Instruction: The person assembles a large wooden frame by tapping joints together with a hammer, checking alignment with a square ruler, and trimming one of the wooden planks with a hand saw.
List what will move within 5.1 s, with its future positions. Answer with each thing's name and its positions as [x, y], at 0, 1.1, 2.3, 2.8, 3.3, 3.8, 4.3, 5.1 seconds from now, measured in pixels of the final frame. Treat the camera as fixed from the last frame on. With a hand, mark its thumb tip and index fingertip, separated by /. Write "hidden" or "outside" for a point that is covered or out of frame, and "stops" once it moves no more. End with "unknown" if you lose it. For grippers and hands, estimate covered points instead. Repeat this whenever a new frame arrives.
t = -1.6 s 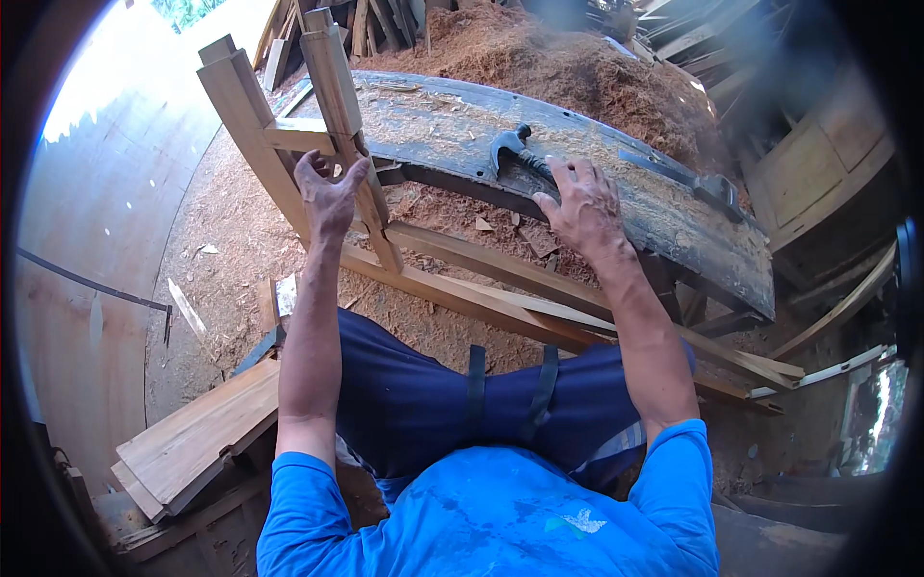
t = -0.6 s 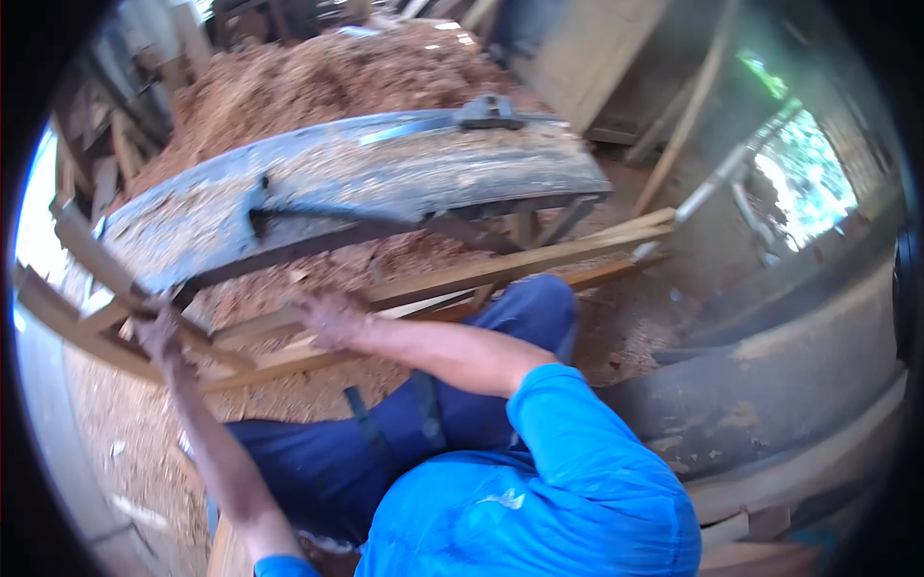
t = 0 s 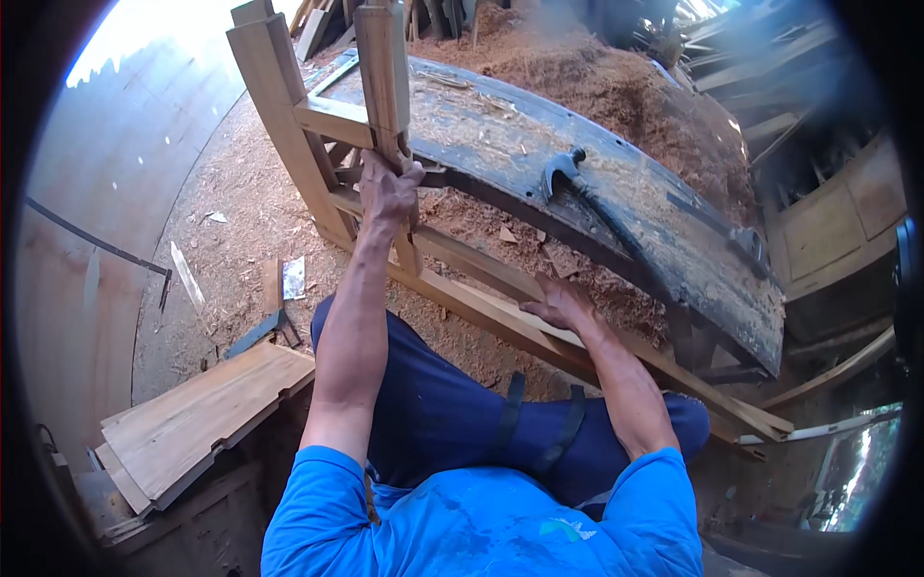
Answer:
wooden frame with a wide board and two crosspieces: [335, 137] [322, 143] [342, 139] [339, 137] [347, 136] [361, 146] [362, 148] [352, 144]
claw hammer with a dark handle: [595, 206] [595, 206] [595, 206] [595, 206] [603, 207] [493, 290] [473, 305] [472, 307]
left hand: [421, 169]/[387, 158] [403, 165]/[371, 153] [426, 163]/[387, 142] [426, 165]/[391, 146] [428, 159]/[404, 151] [298, 95]/[333, 89] [325, 95]/[334, 100] [305, 100]/[318, 102]
right hand: [525, 315]/[538, 288] [529, 315]/[540, 280] [514, 291]/[518, 243] [581, 188]/[605, 151] [624, 234]/[636, 232] [507, 319]/[513, 316] [481, 321]/[489, 316] [476, 326]/[489, 323]

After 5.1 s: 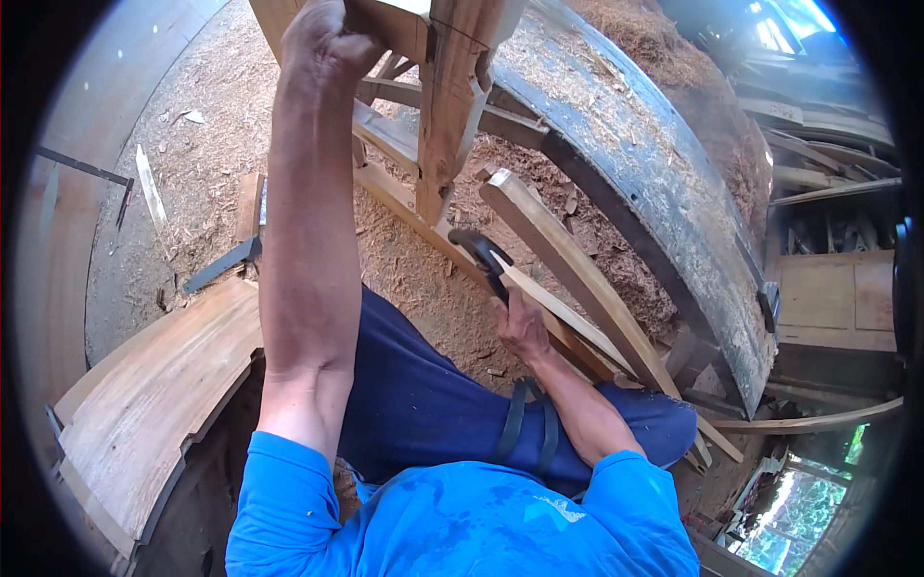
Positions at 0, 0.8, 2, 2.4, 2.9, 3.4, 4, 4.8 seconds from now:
wooden frame with a wide board and two crosspieces: [404, 50] [382, 39] [612, 87] [604, 112] [576, 110] [586, 115] [658, 191] [826, 223]
claw hammer with a dark handle: [494, 277] [491, 278] [621, 304] [617, 308] [658, 302] [702, 344] [721, 354] [901, 319]
left hand: outside outside [702, 27]/[636, 24] [682, 53]/[652, 52] [498, 52]/[415, 43] [566, 83]/[491, 17] [546, 152]/[480, 154] unknown
right hand: [495, 300]/[507, 297] [493, 297]/[506, 295] [603, 326]/[609, 310] [592, 330]/[593, 332] [625, 313]/[628, 327] [692, 342]/[682, 346] [697, 350]/[708, 342] [878, 339]/[893, 312]

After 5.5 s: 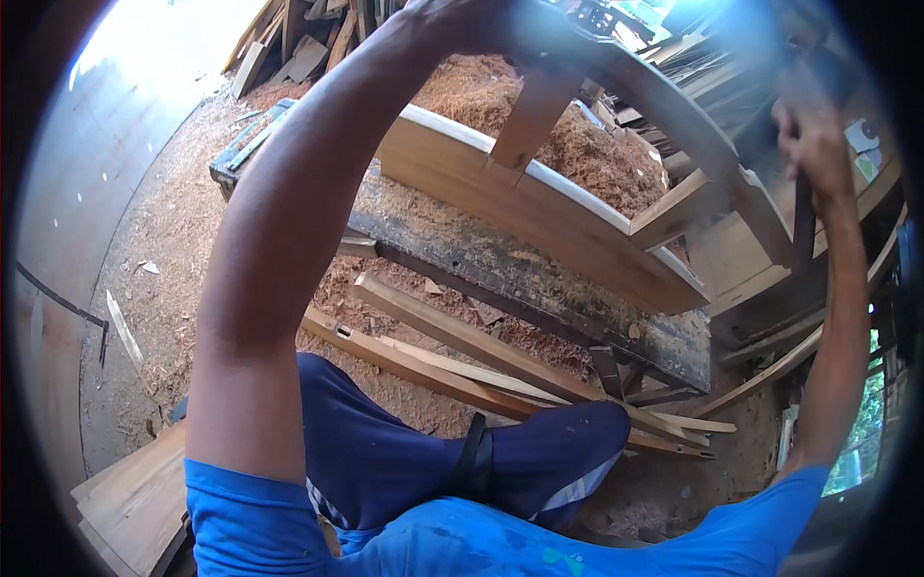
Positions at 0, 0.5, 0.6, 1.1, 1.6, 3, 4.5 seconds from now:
wooden frame with a wide board and two crosspieces: [570, 195] [550, 186] [560, 183] [577, 187] [571, 181] [568, 170] [566, 171]
claw hammer with a dark handle: [806, 151] [805, 144] [831, 144] [774, 160] [832, 203] [851, 139] [666, 354]
left hand: [529, 35]/outside [521, 46]/[518, 11] [530, 45]/[527, 13] [557, 45]/[560, 16] [651, 130]/[664, 55] outside/[489, 8] [614, 36]/[593, 23]
right hand: [797, 70]/[786, 52] [762, 88]/[751, 78] [791, 66]/[780, 60] [755, 99]/[750, 75] [839, 179]/[827, 166] [846, 120]/[833, 115] [662, 361]/[671, 350]

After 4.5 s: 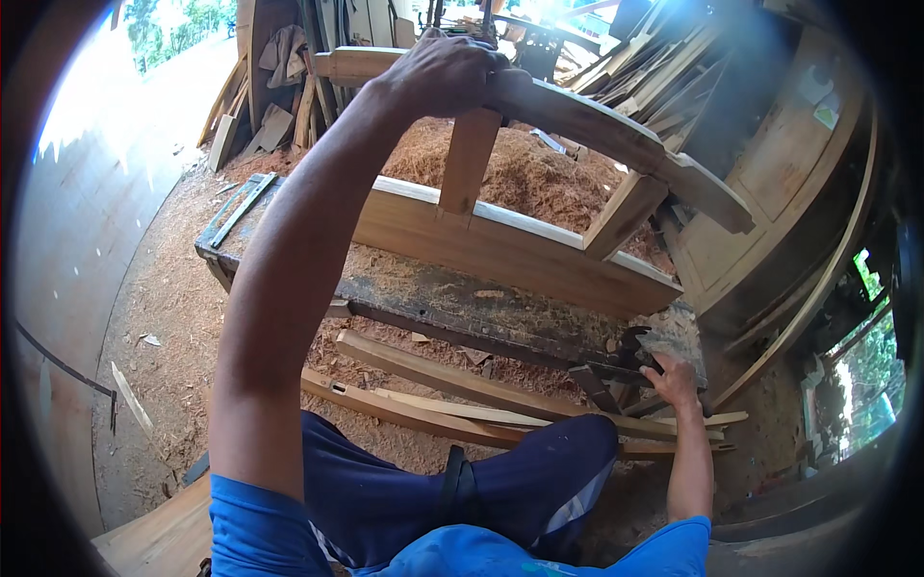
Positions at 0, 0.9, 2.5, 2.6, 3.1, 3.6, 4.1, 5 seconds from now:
wooden frame with a wide board and two crosspieces: [520, 209] [521, 213] [500, 212] [501, 208] [514, 204] stops
dark metal try square: hidden hidden hidden hidden [169, 441] [204, 453] [188, 423] [427, 108]
left hand: [531, 76]/[515, 65] [443, 177]/[434, 132] [495, 84]/[461, 60] [498, 71]/[466, 44] [246, 217]/[225, 192] [233, 426]/[233, 438] [221, 412]/[207, 417] [417, 194]/[403, 162]
right hand: [649, 372]/[657, 359] [587, 364]/[587, 349] [653, 363]/[653, 345] [654, 373]/[655, 355] [658, 341]/[656, 329] [628, 330]/[626, 318] [604, 352]/[594, 338] [496, 244]/[513, 206]

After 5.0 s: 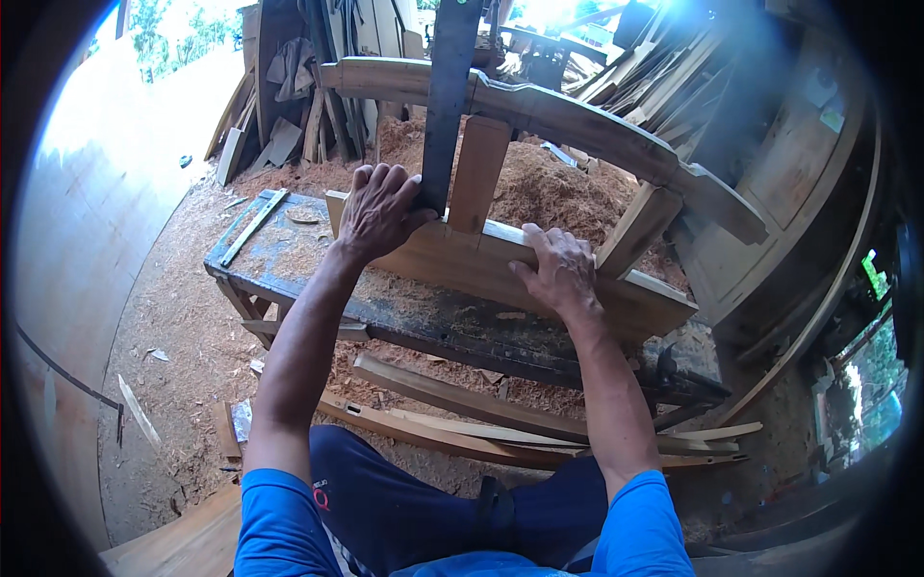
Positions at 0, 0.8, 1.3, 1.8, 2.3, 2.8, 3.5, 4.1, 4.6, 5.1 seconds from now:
dark metal try square: [445, 130] [433, 126] [226, 391] [221, 400] [559, 192] [536, 164] [509, 193] [572, 166] [596, 218] [655, 198]
left hand: [433, 216]/[419, 184] [440, 225]/[424, 184] [286, 408]/[259, 408] [278, 450]/[276, 406] [509, 261]/[450, 172] [482, 236]/[444, 184] [483, 231]/[445, 186] [469, 231]/[437, 194] [503, 235]/[516, 244] [548, 253]/[544, 234]
right hand: [515, 265]/[531, 226] [518, 263]/[531, 223] [516, 265]/[529, 228] [430, 375]/[423, 301] [577, 239]/[568, 211] [555, 232]/[541, 210] [544, 233]/[526, 207] [534, 234]/[517, 204] [520, 277]/[527, 260] [624, 282]/[643, 256]

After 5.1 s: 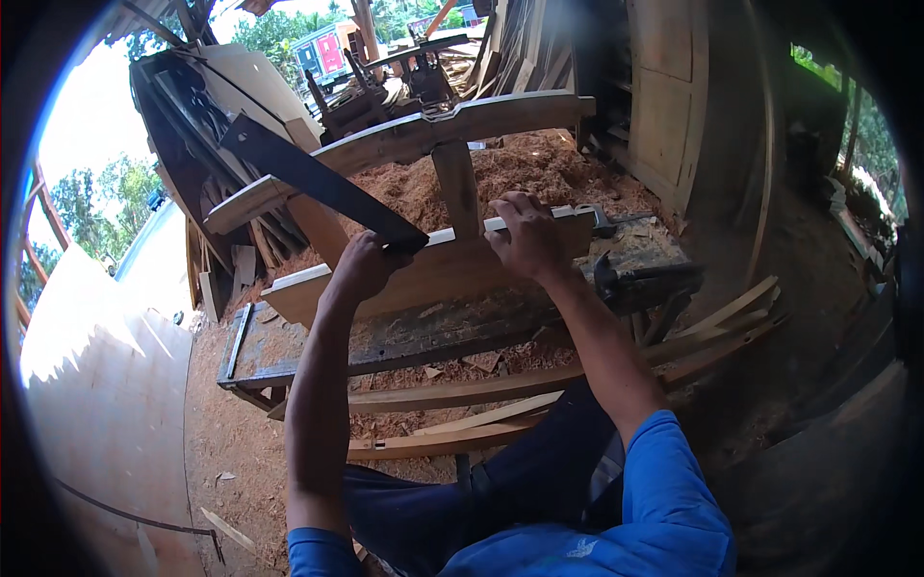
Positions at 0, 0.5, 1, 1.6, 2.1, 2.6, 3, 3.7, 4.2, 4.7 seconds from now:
wooden frame with a wide board and two crosspieces: [411, 216] [411, 216] [411, 216] [411, 216] [411, 216] [420, 232] [408, 225] [435, 280] [432, 309] [418, 378]
dark metal try square: [346, 195] [416, 169] [436, 179] [408, 171] [321, 523] [360, 529] [363, 520] [363, 520] [363, 520] hidden
left hand: [407, 252]/[402, 240] [431, 242]/[437, 229] [444, 242]/[431, 231] [431, 254]/[421, 239] [366, 516]/[371, 525] [385, 518]/[383, 526] [423, 288]/[393, 255] [435, 280]/[402, 278] [417, 283]/[387, 299] [397, 341]/[376, 330]
right hand: [490, 234]/[494, 203] [495, 255]/[491, 216] [498, 254]/[495, 217] [498, 253]/[496, 215] [426, 191]/[419, 164] [395, 162]/[368, 121] [398, 156]/[365, 121] [405, 183]/[377, 150] [414, 208]/[398, 180] [457, 328]/[499, 354]

